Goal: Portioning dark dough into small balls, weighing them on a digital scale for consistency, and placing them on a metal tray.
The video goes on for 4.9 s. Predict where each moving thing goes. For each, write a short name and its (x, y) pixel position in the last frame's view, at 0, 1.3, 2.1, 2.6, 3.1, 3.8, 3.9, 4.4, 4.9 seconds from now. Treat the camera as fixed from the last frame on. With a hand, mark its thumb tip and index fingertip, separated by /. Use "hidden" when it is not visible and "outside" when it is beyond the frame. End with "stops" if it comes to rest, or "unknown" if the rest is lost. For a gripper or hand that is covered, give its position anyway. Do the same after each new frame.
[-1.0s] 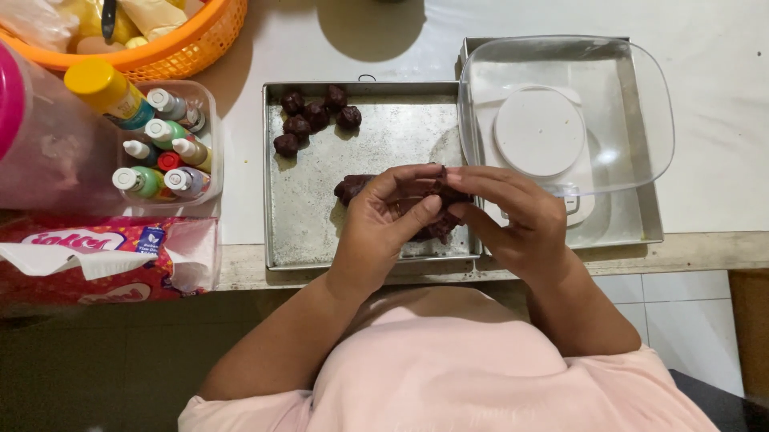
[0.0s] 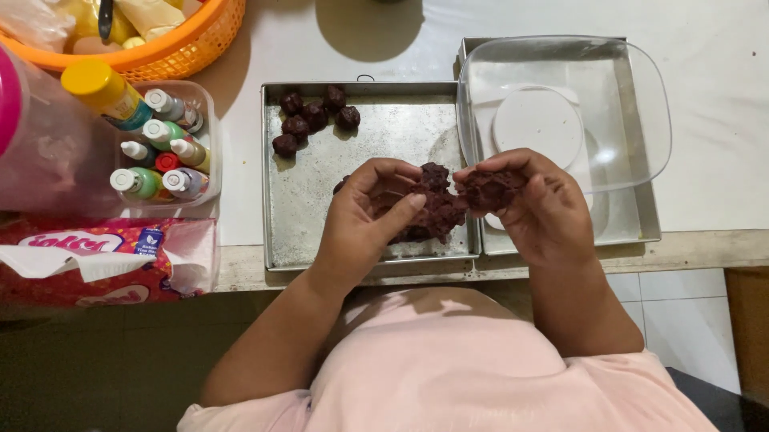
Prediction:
small dark dough portion: (489, 190) (472, 186) (549, 140) (533, 132) (524, 137) (524, 137) (524, 137) (526, 139) (533, 143)
left hand: (420, 198)/(417, 174) (464, 200)/(454, 165) (418, 199)/(423, 194) (413, 203)/(419, 198) (414, 204)/(418, 198) (411, 203)/(416, 199) (412, 203)/(416, 199) (420, 205)/(417, 204) (420, 205)/(418, 205)
right hand: (539, 176)/(487, 166) (460, 218)/(470, 161) (547, 168)/(556, 114) (529, 148)/(528, 120) (678, 67)/(680, 59) (630, 98)/(638, 83) (611, 109)/(614, 89) (525, 146)/(524, 129) (553, 140)/(537, 131)

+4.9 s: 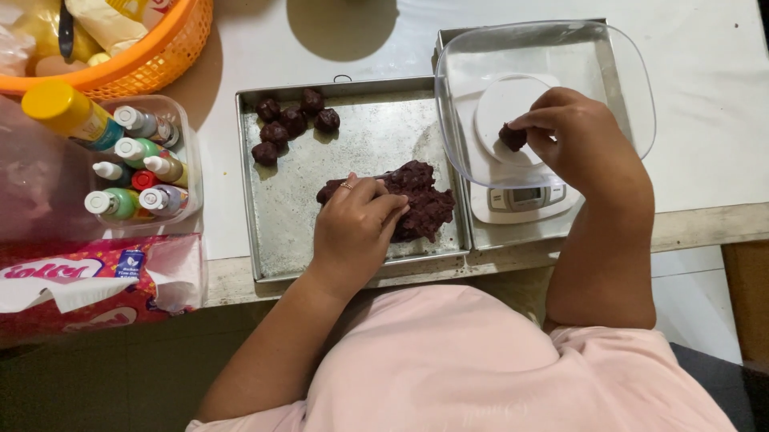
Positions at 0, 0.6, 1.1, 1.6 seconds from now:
left hand: (404, 206)/(402, 205) (371, 191)/(379, 174) (414, 215)/(416, 194) (407, 217)/(413, 197)
right hand: (534, 132)/(517, 124) (406, 210)/(392, 206) (518, 144)/(502, 138) (521, 160)/(501, 127)

